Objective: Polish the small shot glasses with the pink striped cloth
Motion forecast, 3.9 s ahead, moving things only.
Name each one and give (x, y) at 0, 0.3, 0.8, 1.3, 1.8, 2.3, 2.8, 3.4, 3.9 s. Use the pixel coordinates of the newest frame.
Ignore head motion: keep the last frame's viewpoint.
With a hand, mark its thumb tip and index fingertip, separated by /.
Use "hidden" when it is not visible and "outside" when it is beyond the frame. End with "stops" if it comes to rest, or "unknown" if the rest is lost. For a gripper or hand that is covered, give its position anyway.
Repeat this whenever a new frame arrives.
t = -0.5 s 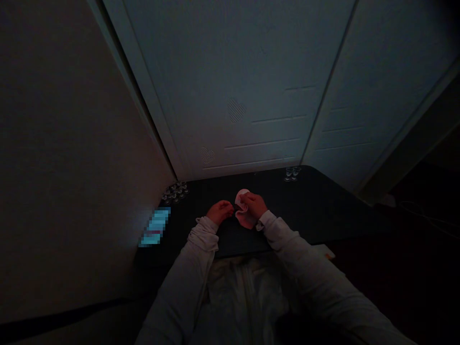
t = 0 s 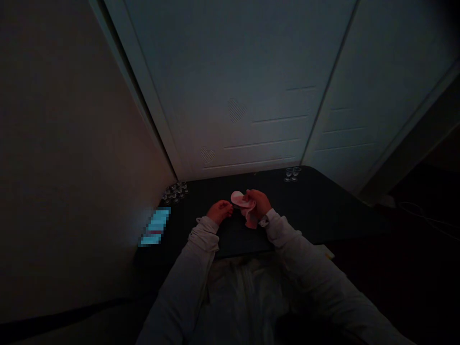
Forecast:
pink striped cloth: (245, 207) (246, 209) (240, 212) (240, 213) (240, 211) (241, 215) stops
right hand: (248, 191)/(248, 199) (250, 189)/(250, 197) (238, 200)/(239, 204) (239, 199)/(239, 205) (239, 199)/(240, 193) (234, 208)/(234, 204) stops

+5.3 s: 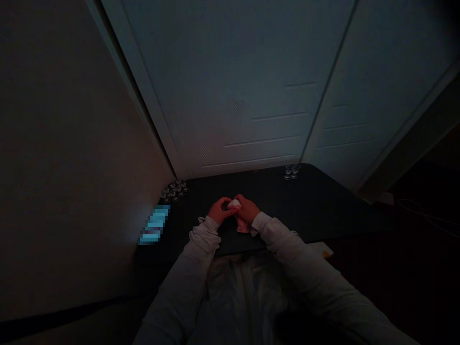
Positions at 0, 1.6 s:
pink striped cloth: (239, 215) (221, 190)
left hand: (236, 211)/(233, 202) (215, 193)/(216, 196)
right hand: (233, 210)/(234, 203) (238, 199)/(236, 193)

